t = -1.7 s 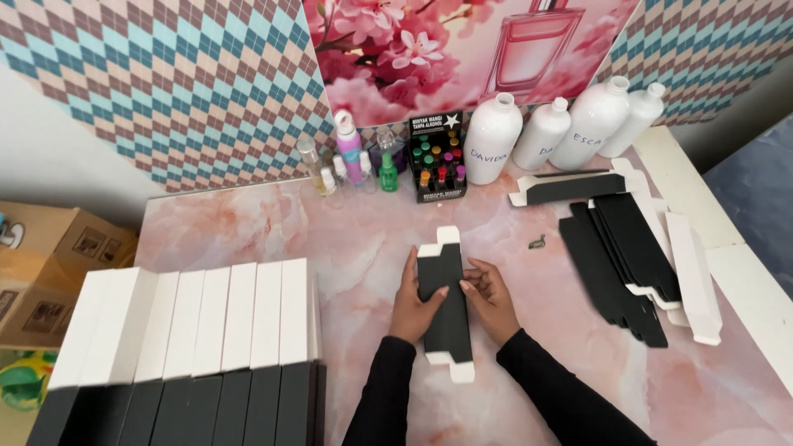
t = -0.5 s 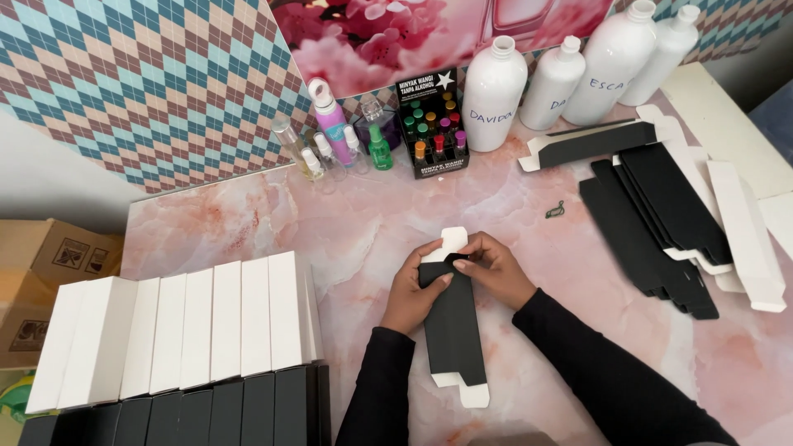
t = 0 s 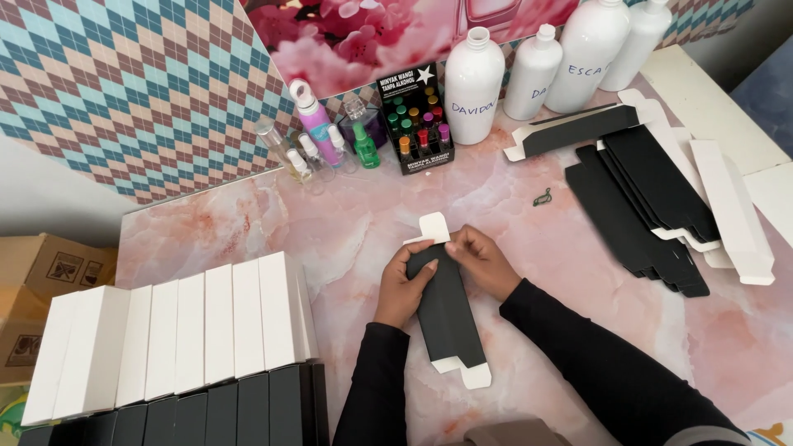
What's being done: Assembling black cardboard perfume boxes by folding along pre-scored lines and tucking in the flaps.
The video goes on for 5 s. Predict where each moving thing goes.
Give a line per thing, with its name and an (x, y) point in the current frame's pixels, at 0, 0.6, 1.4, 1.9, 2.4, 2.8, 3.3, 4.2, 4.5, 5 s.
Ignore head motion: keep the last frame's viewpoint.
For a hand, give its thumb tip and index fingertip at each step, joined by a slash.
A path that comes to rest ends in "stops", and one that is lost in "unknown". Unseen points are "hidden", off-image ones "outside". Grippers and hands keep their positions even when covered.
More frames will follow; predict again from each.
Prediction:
left hand: (434, 261)/(432, 240) (434, 260)/(431, 242) (429, 261)/(416, 248) (434, 261)/(409, 240) (432, 264)/(405, 237) (425, 258)/(401, 238) (418, 257)/(398, 241) (421, 256)/(406, 240) stops
right hand: (449, 244)/(456, 256) (447, 256)/(442, 239) (442, 256)/(433, 249) (439, 259)/(436, 250) (442, 259)/(442, 257) (441, 259)/(440, 262) stops

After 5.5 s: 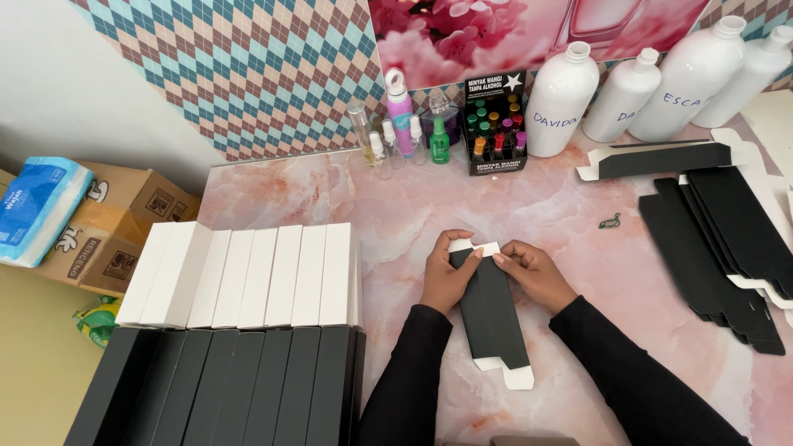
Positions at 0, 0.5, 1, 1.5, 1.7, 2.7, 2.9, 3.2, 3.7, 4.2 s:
left hand: (478, 252)/(472, 238) (482, 251)/(465, 225) (480, 248)/(469, 227) (478, 246)/(468, 224) (479, 247)/(468, 224) (473, 235)/(481, 247) (483, 246)/(483, 254) stops
right hand: (496, 256)/(495, 266) (497, 259)/(501, 250) (497, 253)/(496, 256) (498, 254)/(495, 247) (493, 256)/(490, 253) (508, 248)/(503, 244) (509, 247)/(501, 249) (507, 247)/(502, 253) (499, 250)/(502, 258) (502, 249)/(504, 249)

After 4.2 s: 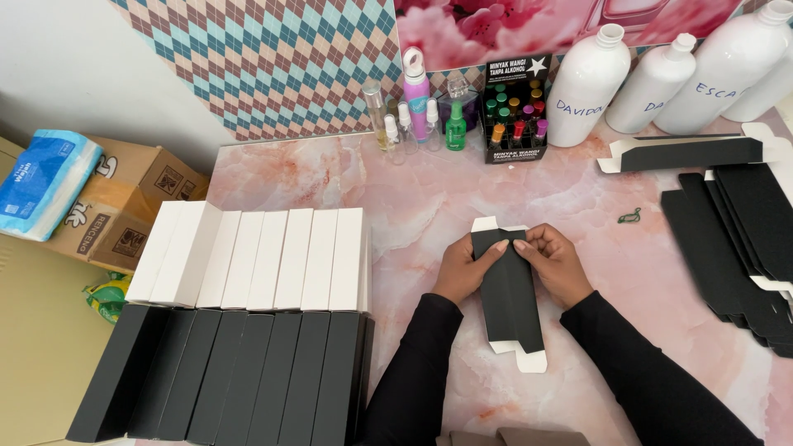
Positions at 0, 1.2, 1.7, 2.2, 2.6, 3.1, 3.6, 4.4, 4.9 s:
left hand: (505, 239)/(498, 250) (504, 242)/(500, 247) (506, 242)/(500, 248) (506, 245)/(499, 246) (505, 253)/(498, 236) (496, 244)/(481, 212) (501, 250)/(495, 228) (498, 241)/(501, 250) (468, 227)/(475, 245)
right hand: (518, 241)/(520, 242) (521, 236)/(522, 244) (516, 243)/(522, 239) (516, 248)/(518, 239) (515, 249)/(518, 237) (515, 249)/(519, 237) (521, 246)/(520, 234) (521, 243)/(521, 227) (529, 240)/(529, 219)

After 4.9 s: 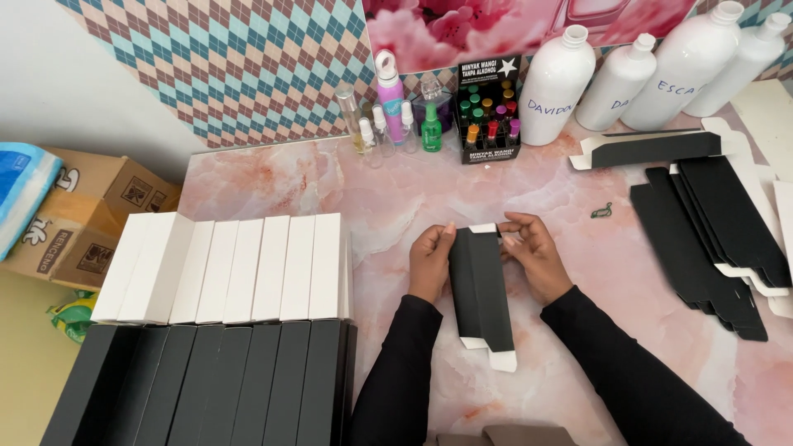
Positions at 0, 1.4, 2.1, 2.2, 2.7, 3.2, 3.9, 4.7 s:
black cardboard perfume box: (481, 290) (496, 252) (450, 225) (460, 228) (445, 223) (442, 221) (454, 211) (502, 309)
left hand: (447, 228)/(454, 246) (510, 300)/(490, 233) (444, 220)/(416, 198) (451, 223)/(417, 203) (455, 226)/(422, 204) (462, 226)/(447, 209) (459, 224)/(436, 198) (500, 268)/(486, 215)
right hand: (506, 238)/(505, 217) (513, 270)/(507, 215) (504, 239)/(505, 211) (494, 247)/(498, 215) (474, 277)/(465, 263) (475, 271)/(473, 262) (485, 261)/(487, 233) (499, 244)/(508, 229)

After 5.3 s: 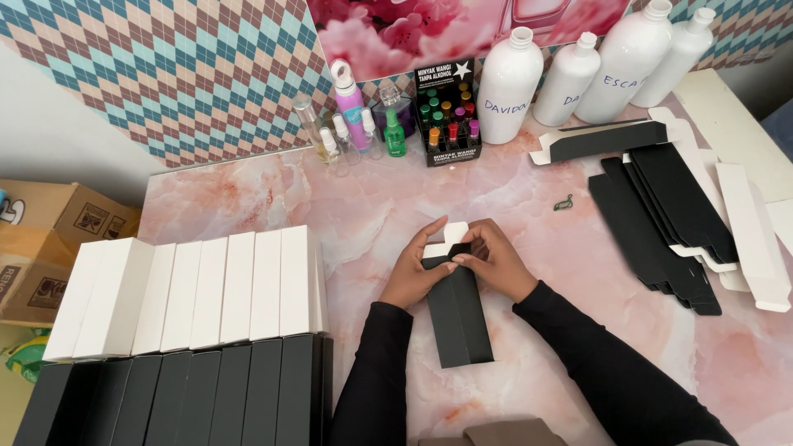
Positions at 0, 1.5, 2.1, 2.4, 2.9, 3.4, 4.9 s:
left hand: (452, 265)/(444, 218) (438, 249)/(445, 229) (441, 250)/(448, 229) (448, 250)/(449, 231) (449, 251)/(428, 218) (447, 253)/(427, 216) (455, 250)/(447, 241)
right hand: (456, 256)/(464, 242) (455, 256)/(452, 250) (457, 250)/(465, 244) (458, 249)/(464, 246) (468, 242)/(470, 225) (459, 246)/(457, 228) (468, 243)/(465, 252)

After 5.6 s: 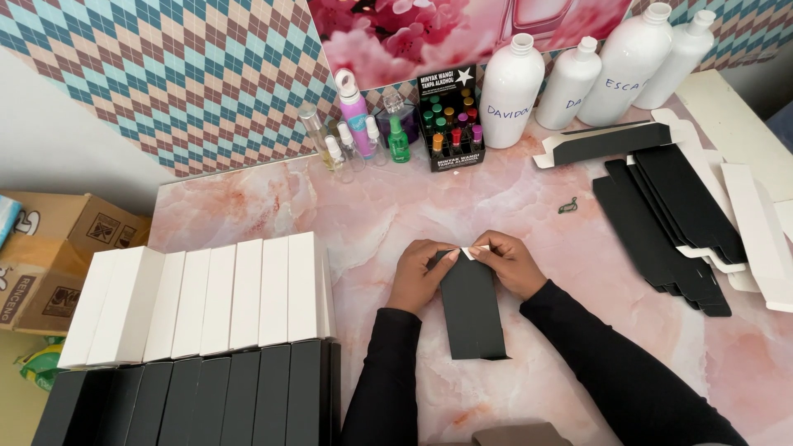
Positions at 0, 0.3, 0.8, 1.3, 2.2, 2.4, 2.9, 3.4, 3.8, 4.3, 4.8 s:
black cardboard perfume box: (472, 306) (469, 307) (460, 292) (450, 247) (458, 252) (461, 248) (415, 226) (466, 237) (465, 255) (466, 261) (461, 265)
left hand: (458, 253)/(460, 249) (453, 252)/(456, 260) (432, 236)/(438, 250) (457, 252)/(421, 217) (458, 264)/(419, 229) (453, 261)/(414, 221) (392, 232)/(364, 222) (436, 239)/(416, 213) (459, 278)/(439, 232) (456, 284)/(445, 243) (453, 284)/(457, 246)
right hand: (470, 248)/(468, 255) (469, 250)/(466, 257) (473, 248)/(472, 228) (474, 258)/(480, 259) (452, 275)/(469, 234) (456, 270)/(463, 230) (508, 234)/(486, 215) (468, 271)/(477, 229) (469, 278)/(479, 223) (469, 280)/(490, 229) (470, 284)/(467, 248)

